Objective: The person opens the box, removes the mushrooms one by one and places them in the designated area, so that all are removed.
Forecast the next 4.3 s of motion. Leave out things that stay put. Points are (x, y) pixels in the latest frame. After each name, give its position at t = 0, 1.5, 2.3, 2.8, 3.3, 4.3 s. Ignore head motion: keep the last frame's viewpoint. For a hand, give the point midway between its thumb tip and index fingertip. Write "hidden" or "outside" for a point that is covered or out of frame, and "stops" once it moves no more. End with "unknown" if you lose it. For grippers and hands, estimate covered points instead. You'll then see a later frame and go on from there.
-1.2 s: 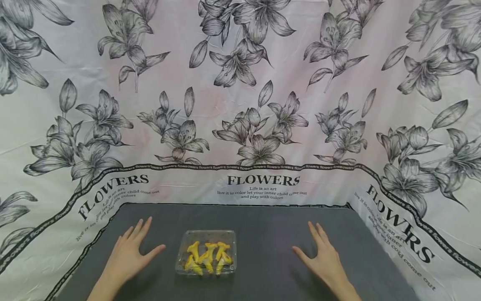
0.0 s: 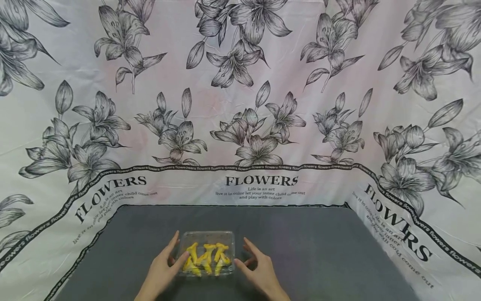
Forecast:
left hand: (189, 239) (194, 251) stops
right hand: (243, 246) (230, 256) stops

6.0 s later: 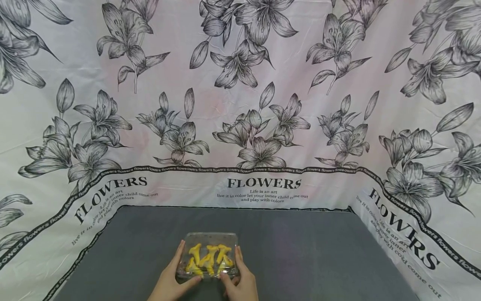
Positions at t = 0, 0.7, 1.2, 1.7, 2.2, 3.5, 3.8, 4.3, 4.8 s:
right hand: (232, 256) (234, 257) (235, 255) (234, 255) (234, 257) (235, 262) (237, 259) (237, 234) (236, 214)

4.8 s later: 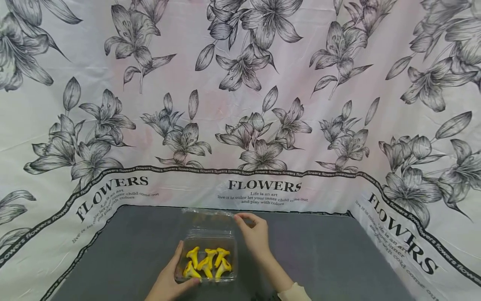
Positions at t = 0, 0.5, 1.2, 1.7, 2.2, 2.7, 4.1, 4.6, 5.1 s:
right hand: (238, 215) (237, 205) (238, 218) (240, 226) (243, 223) (244, 226) (231, 247) (226, 253) (226, 257)

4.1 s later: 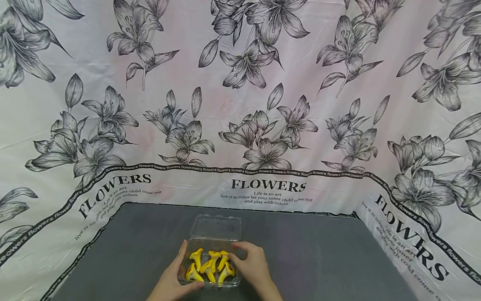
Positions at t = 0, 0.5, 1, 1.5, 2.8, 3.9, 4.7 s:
yellow mushroom: (223, 258) (223, 258) (224, 259) (224, 259) (227, 252) (255, 231) (253, 244)
right hand: (233, 248) (228, 253) (228, 258) (231, 256) (235, 246) (264, 227) (260, 239)

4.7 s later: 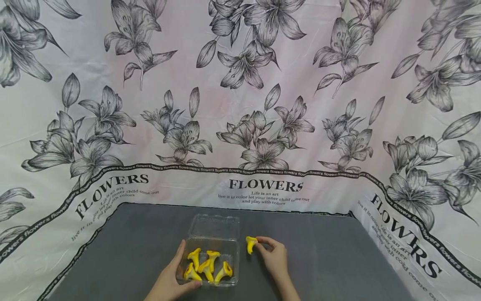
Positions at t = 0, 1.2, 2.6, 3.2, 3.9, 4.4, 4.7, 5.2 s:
right hand: (258, 239) (258, 245) (258, 243) (261, 230) (245, 236) (231, 252) (228, 259) (225, 264)

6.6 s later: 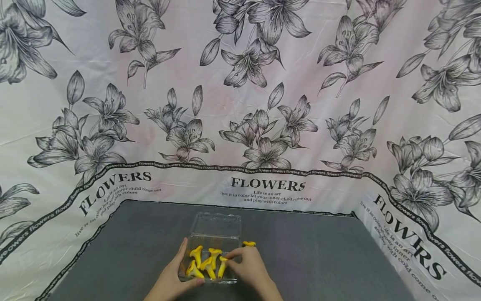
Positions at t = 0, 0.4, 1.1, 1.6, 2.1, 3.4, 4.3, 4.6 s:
yellow mushroom with pale stem: (222, 265) (226, 258) (238, 244) (251, 237) (265, 235) (261, 248) stops
right hand: (229, 259) (232, 251) (245, 239) (259, 233) (272, 231) (268, 242) stops

